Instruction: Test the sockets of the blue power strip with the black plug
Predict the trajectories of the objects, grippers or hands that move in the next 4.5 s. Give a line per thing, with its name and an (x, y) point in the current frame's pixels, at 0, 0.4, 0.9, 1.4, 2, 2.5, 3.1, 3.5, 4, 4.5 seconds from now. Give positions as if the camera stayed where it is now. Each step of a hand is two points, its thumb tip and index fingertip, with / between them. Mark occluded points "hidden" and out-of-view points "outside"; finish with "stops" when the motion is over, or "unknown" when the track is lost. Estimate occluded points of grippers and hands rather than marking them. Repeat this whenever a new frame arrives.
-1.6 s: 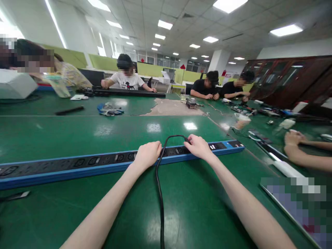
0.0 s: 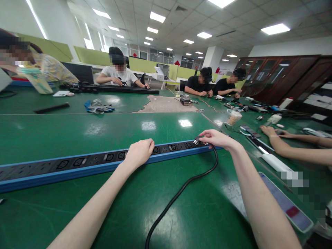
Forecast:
right hand: (199, 140)/(200, 138) (206, 141)/(207, 139) (202, 142)/(206, 142) (201, 143)/(204, 142) (199, 144)/(202, 144) (196, 140)/(203, 144) stops

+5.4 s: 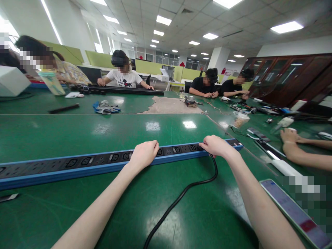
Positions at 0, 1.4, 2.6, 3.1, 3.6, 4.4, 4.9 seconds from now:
black plug with power cord: (203, 146) (203, 145) (221, 139) (226, 142) stops
right hand: (200, 143)/(207, 151) (199, 145)/(207, 149) (222, 138)/(226, 142) (226, 142)/(228, 142) (224, 141)/(228, 140) (222, 143)/(226, 142) (223, 144)/(224, 142)

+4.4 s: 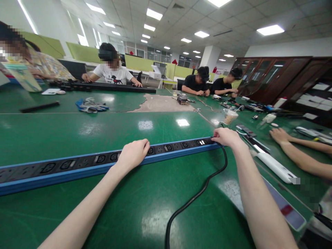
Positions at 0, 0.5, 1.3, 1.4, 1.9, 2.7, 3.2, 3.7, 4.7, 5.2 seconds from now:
black plug with power cord: (214, 139) (215, 139) (214, 139) (214, 139) (214, 140) (213, 139) (220, 128) (223, 138) (220, 139) (220, 139)
right hand: (213, 139)/(216, 138) (213, 140)/(215, 139) (213, 141)/(215, 138) (213, 140)/(215, 137) (213, 141)/(215, 138) (212, 138)/(217, 138) (220, 126)/(223, 129) (224, 139)/(227, 138) (220, 140)/(222, 138) (219, 140)/(223, 137)

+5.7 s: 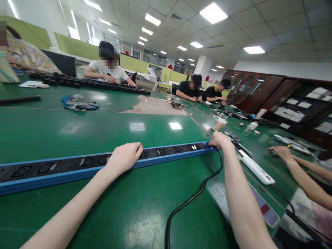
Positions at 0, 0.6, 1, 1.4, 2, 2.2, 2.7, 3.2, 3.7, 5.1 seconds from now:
black plug with power cord: (210, 144) (210, 143) (210, 144) (210, 144) (210, 144) (210, 144) (210, 144) (218, 140) (213, 143) (220, 138)
right hand: (209, 145)/(213, 141) (210, 145)/(213, 142) (210, 145)/(213, 142) (210, 145)/(213, 142) (209, 144)/(213, 142) (209, 145)/(213, 141) (210, 144)/(214, 144) (219, 140)/(221, 139) (214, 141)/(213, 141) (220, 136)/(223, 140)

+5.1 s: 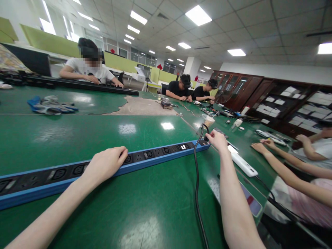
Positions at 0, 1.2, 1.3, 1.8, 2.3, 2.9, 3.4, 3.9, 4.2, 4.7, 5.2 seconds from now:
black plug with power cord: (207, 136) (202, 139) stops
right hand: (208, 134)/(210, 138) (202, 139)/(204, 138) stops

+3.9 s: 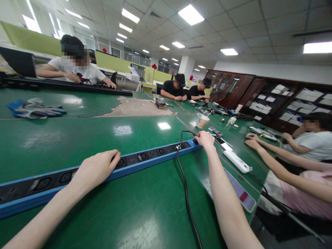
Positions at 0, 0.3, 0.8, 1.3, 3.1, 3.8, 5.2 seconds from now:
black plug with power cord: (197, 140) (197, 141) (197, 141) (197, 140) (203, 137) (201, 139) (200, 139)
right hand: (196, 137)/(199, 138) (196, 137)/(199, 138) (197, 137)/(200, 138) (196, 137)/(199, 137) (203, 136)/(204, 137) (200, 137)/(202, 137) (200, 137)/(203, 136)

